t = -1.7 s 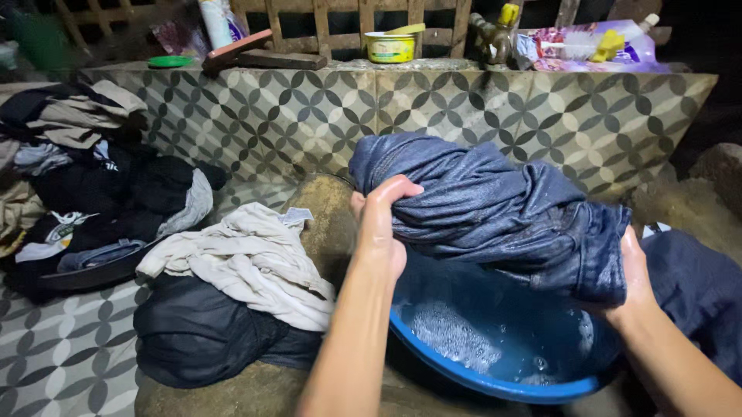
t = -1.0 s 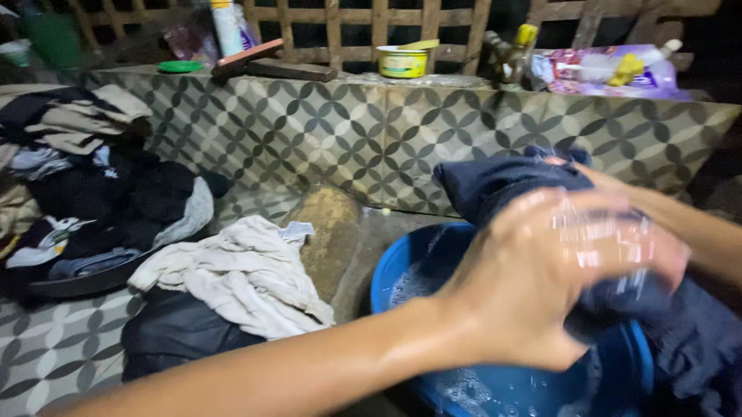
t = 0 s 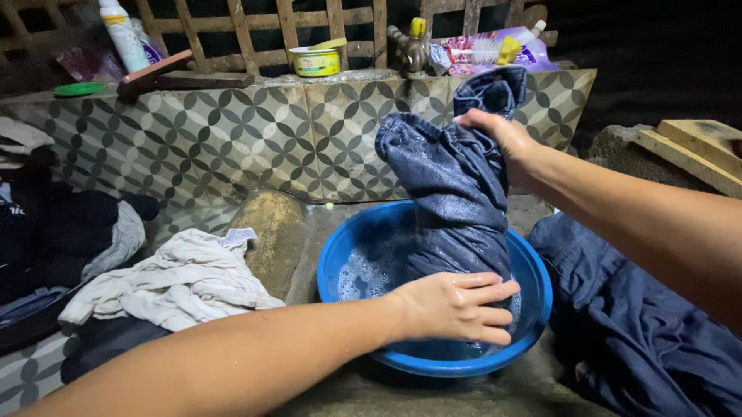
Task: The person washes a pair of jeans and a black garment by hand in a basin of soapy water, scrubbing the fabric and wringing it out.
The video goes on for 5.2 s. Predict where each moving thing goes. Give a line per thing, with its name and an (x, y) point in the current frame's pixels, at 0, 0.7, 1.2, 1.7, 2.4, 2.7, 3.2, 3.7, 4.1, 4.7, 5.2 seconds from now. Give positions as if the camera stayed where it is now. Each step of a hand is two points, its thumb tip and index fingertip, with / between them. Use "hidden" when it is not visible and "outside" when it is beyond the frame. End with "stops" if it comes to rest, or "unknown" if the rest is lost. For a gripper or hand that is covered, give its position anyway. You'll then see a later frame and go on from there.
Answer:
blue denim jeans: (458, 203) (450, 208) (438, 214) (255, 183) (170, 258) (136, 259) stops
left hand: (486, 330)/(496, 331) (481, 337)/(487, 342) (468, 335)/(481, 342) (188, 217)/(147, 172) (92, 243)/(57, 232) (264, 213)/(272, 205) (401, 264)/(402, 279) (401, 275)/(404, 274) (388, 281)/(398, 281) (392, 268)/(398, 272) (175, 197)/(194, 195)
right hand: (461, 121)/(451, 130) (449, 137)/(443, 142) (445, 132)/(435, 138) (342, 113)/(331, 119) (253, 246)/(262, 263) (428, 287)/(431, 287) (442, 257)/(407, 266) (446, 245)/(410, 265) (426, 282)/(419, 289) (404, 254)/(397, 259) (346, 210)/(353, 210)

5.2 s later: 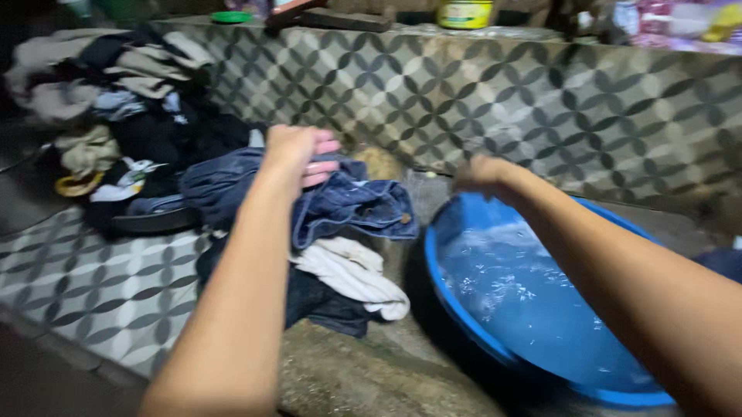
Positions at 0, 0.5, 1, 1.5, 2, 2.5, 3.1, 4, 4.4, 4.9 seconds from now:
blue denim jeans: (304, 199) (282, 194) (314, 152) (332, 157) stops
black garment: (301, 295) (301, 295) (301, 295) (301, 295) (301, 295) (301, 295) (406, 153) (524, 260) (534, 283) (531, 290)
left hand: (318, 136)/(331, 138) (218, 180)/(219, 193) (297, 159)/(281, 149) (296, 166)/(314, 159) (403, 195)/(430, 213) (252, 261)/(187, 275) (363, 93)/(367, 105) (475, 222)/(465, 224) (523, 349)/(538, 284) (513, 313)/(511, 285)
right hand: (463, 185)/(469, 187) (357, 200)/(379, 163) (388, 181)/(397, 155) (401, 183)/(405, 189) (460, 209)/(456, 215) (467, 249)/(462, 258) (370, 256)/(379, 209) (591, 250)/(583, 276) (587, 357)/(555, 279) (548, 343)/(548, 324)

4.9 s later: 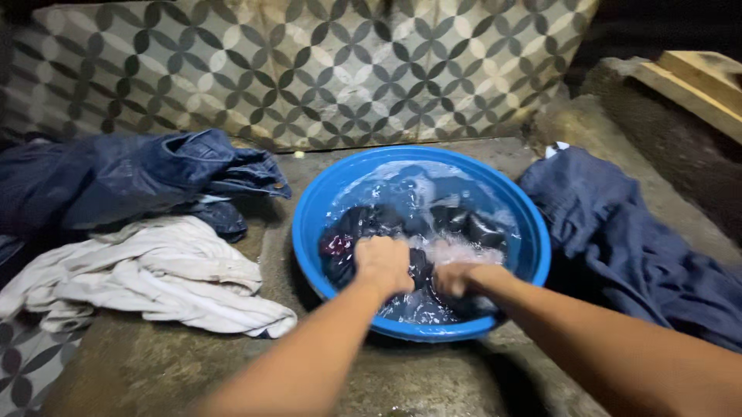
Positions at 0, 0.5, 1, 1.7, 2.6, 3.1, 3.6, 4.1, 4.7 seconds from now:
black garment: (415, 255) (428, 261) (421, 253) (443, 282) (438, 294) (444, 284) (413, 274) (418, 220) (410, 235)
left hand: (403, 285)/(397, 256) (405, 241)/(411, 213) (412, 320)/(416, 279) (388, 271)/(400, 218) (404, 306)/(403, 270) (399, 288)/(399, 248) (434, 320)/(419, 270) (433, 228)/(386, 211) (322, 176)/(314, 156)
right hand: (442, 297)/(440, 276) (459, 226)/(452, 203) (456, 329)/(444, 292) (524, 262)/(499, 245) (473, 279)/(469, 267) (505, 257)/(477, 228) (438, 251)/(439, 251) (478, 47)/(510, 97) (519, 149)/(507, 139)

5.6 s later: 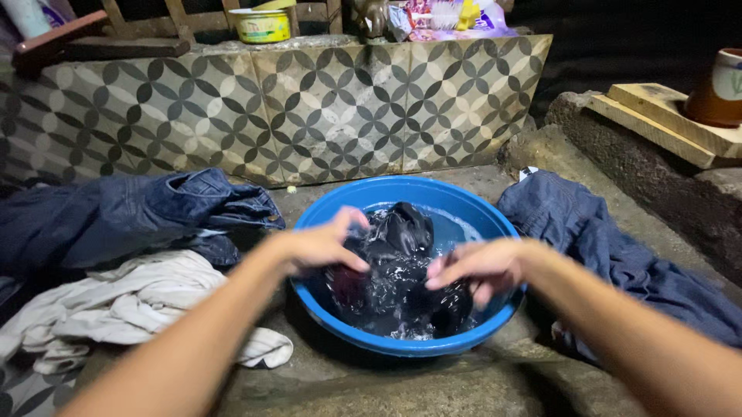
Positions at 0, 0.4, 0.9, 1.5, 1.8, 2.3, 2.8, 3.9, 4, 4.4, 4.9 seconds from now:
black garment: (400, 272) (402, 260) (404, 259) (404, 223) (386, 258) (393, 263) (395, 271) (409, 263) (406, 257) (402, 253) (405, 245)
left hand: (361, 267)/(365, 239) (338, 245)/(354, 220) (407, 323)/(404, 262) (362, 251)/(356, 225) (304, 206)/(276, 190) (377, 322)/(373, 263) (378, 264)/(364, 266) (391, 288)/(381, 259) (375, 304)/(382, 253) (380, 274)/(366, 260) (352, 253)/(353, 219)
right hand: (432, 285)/(429, 274) (477, 253)/(463, 242) (436, 302)/(441, 286) (419, 108)/(423, 91) (446, 182)/(429, 189) (450, 301)/(434, 292) (422, 260)/(416, 257) (428, 309)/(404, 259) (421, 308)/(391, 288) (417, 259)/(415, 255) (447, 250)/(422, 226)

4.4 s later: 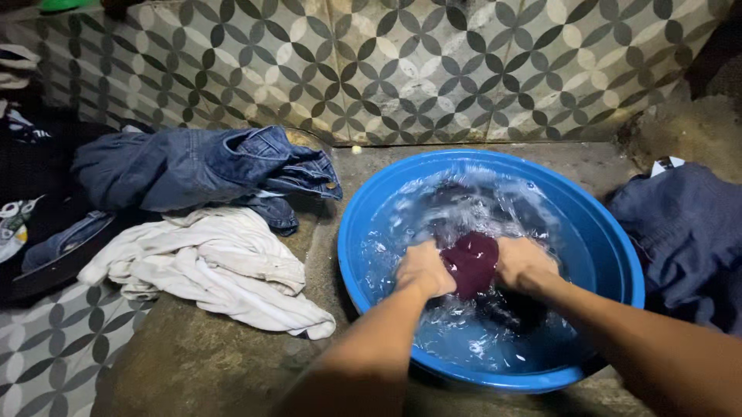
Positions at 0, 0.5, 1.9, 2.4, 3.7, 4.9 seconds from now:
black garment: (478, 257) (483, 252) (479, 277) (487, 308) (508, 193) (473, 253)
left hand: (445, 279)/(431, 257) (416, 250)/(422, 208) (422, 314)/(468, 266) (517, 216)/(534, 180) (470, 142)/(494, 135) (422, 251)/(379, 228)
right hand: (495, 267)/(494, 259) (540, 269)/(510, 231) (506, 373)/(497, 265) (459, 275)/(457, 221) (582, 196)/(533, 169) (539, 250)/(580, 219)

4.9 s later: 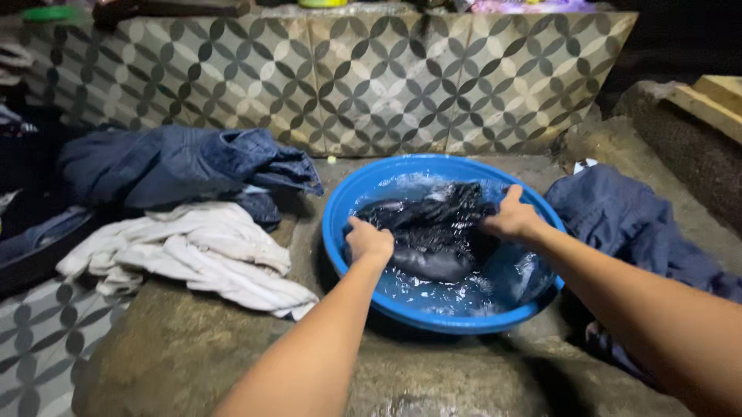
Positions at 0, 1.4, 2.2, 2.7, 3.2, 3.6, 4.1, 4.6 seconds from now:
left hand: (389, 232)/(352, 216) (427, 298)/(413, 306) (425, 296)/(414, 303) (418, 302)/(410, 287) (416, 302)/(407, 286) (409, 310)/(406, 296) (421, 244)/(404, 248) (404, 251)/(390, 254)
right hand: (482, 225)/(511, 201) (452, 288)/(468, 293) (447, 275)/(460, 278) (447, 275)/(463, 283) (448, 275)/(460, 282) (462, 287)/(475, 277) (463, 214)/(465, 204) (434, 263)/(443, 265)

